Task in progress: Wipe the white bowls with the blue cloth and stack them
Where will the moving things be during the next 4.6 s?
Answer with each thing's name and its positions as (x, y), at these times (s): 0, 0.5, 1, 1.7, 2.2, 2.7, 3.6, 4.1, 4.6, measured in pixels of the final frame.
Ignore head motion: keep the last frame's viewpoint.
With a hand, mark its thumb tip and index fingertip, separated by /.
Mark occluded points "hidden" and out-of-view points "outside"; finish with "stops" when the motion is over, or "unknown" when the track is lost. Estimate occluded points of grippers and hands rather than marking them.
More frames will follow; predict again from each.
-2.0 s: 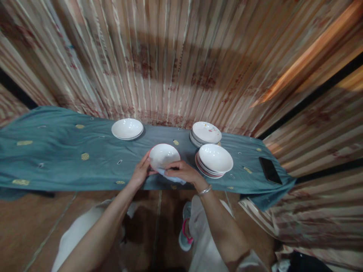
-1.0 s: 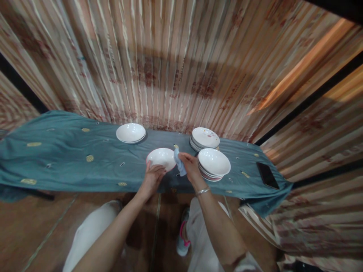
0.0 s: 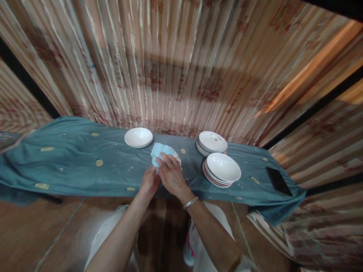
white bowl with red rim and flowers: (172, 157) (164, 166) (161, 165) (159, 167) (158, 165) (161, 162) (161, 166) stops
light blue cloth: (161, 153) (164, 148) (172, 158) (170, 167) (166, 172) (150, 164) (154, 151) (165, 157) (175, 163)
left hand: (159, 163)/(160, 163) (158, 161)/(162, 162) (152, 161)/(157, 160) (148, 166)/(154, 161) (147, 166)/(155, 161) (144, 166)/(153, 159) (147, 163)/(158, 157) stops
right hand: (160, 168)/(156, 158) (164, 155)/(162, 147) (174, 154)/(169, 155) (164, 174)/(172, 164) (160, 191)/(160, 175) (155, 182)/(147, 174) (157, 151)/(156, 155) unknown

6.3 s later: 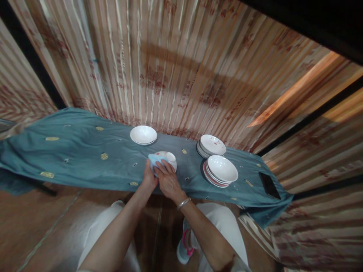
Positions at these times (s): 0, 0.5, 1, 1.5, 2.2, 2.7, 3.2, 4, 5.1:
white bowl with red rim and flowers: hidden (174, 160) (168, 163) (166, 162) (166, 163) (165, 163) (164, 163) (165, 164) (167, 165)
light blue cloth: (155, 160) (158, 159) (171, 158) (172, 171) (171, 177) (180, 175) (169, 172) (177, 163) (161, 148)
right hand: (158, 175)/(153, 168) (157, 157)/(155, 156) (174, 149)/(170, 152) (180, 159)/(175, 158) (175, 179)/(174, 170) (188, 167)/(186, 166) (174, 174)/(173, 166) (176, 171)/(173, 166) (162, 152)/(159, 148)

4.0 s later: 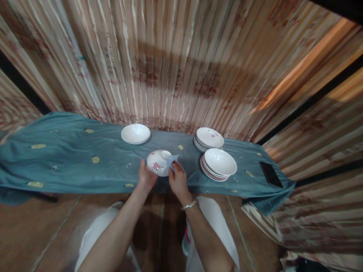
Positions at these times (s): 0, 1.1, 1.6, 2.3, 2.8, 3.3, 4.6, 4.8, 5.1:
light blue cloth: (171, 161) (153, 147) (164, 153) (176, 161) (167, 176) (171, 163) (170, 154) stops
right hand: (171, 169)/(168, 164) (155, 151)/(152, 147) unknown

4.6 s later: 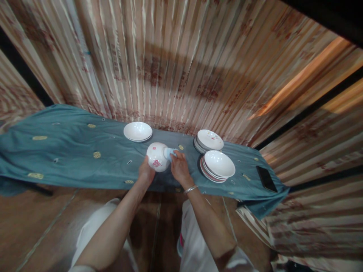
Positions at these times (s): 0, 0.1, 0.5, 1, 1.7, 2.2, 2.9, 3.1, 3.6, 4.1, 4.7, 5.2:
white bowl with red rim and flowers: (158, 157) (159, 157) (159, 157) (169, 154) (171, 160) (173, 162) (194, 153) (215, 152) (226, 159) (221, 161) (222, 159) (221, 163)
light blue cloth: (171, 153) (169, 152) (168, 153) (177, 171) (182, 181) (180, 183) (201, 182) (214, 181) (221, 182) (221, 185) (234, 185) (197, 188)
left hand: (147, 156)/(152, 151) (147, 156)/(152, 151) (148, 155)/(153, 151) (170, 162)/(167, 158) (170, 173)/(173, 177) (172, 174)/(162, 157) (181, 160)/(176, 151) (202, 156)/(197, 147) (212, 161)/(212, 154) (209, 162)/(207, 156) (207, 160)/(204, 153) (181, 157)/(174, 150)
right hand: (174, 161)/(168, 156) (172, 158)/(167, 153) (170, 160)/(164, 155) (181, 169)/(175, 166) (183, 166)/(183, 176) (180, 170)/(181, 178) (206, 167)/(200, 168) (224, 167)/(218, 163) (232, 172)/(231, 165) (229, 172)/(233, 165) (241, 173)/(231, 165) (199, 172)/(190, 176)

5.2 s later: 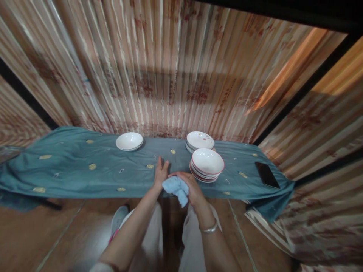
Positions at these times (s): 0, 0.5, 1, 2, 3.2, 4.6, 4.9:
light blue cloth: (176, 189) (150, 172) (143, 158) (147, 150) (167, 185) (152, 161) (148, 163)
plain white bowl: (129, 141) (129, 141) (129, 141) (128, 142) (153, 164) stops
left hand: (169, 161)/(164, 155) (136, 156)/(127, 152) (130, 156)/(121, 151) (129, 153)/(123, 149) (145, 169)/(143, 166) (147, 166)/(148, 160) (147, 167)/(147, 161)
right hand: (177, 173)/(170, 178) (152, 160)/(152, 168) (139, 148)/(140, 151) (141, 144)/(145, 144) (165, 171)/(166, 177) (154, 163)/(151, 156) (149, 166)/(142, 161)

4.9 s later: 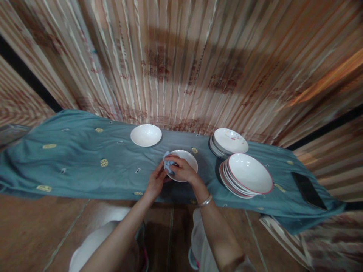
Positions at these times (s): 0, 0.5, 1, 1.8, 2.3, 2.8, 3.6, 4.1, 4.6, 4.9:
light blue cloth: (169, 164) (179, 173) (182, 162) (170, 161) (188, 154) (191, 165) (172, 168) (180, 157) (190, 165) (184, 172)
right hand: (170, 167)/(162, 161) (179, 177)/(171, 175) (185, 168)/(179, 166) (172, 162)/(166, 159) (186, 157)/(181, 156) (189, 172)/(187, 172) (175, 165)/(168, 160) (182, 159)/(176, 153) (190, 173)/(186, 167) (186, 180)/(179, 176)

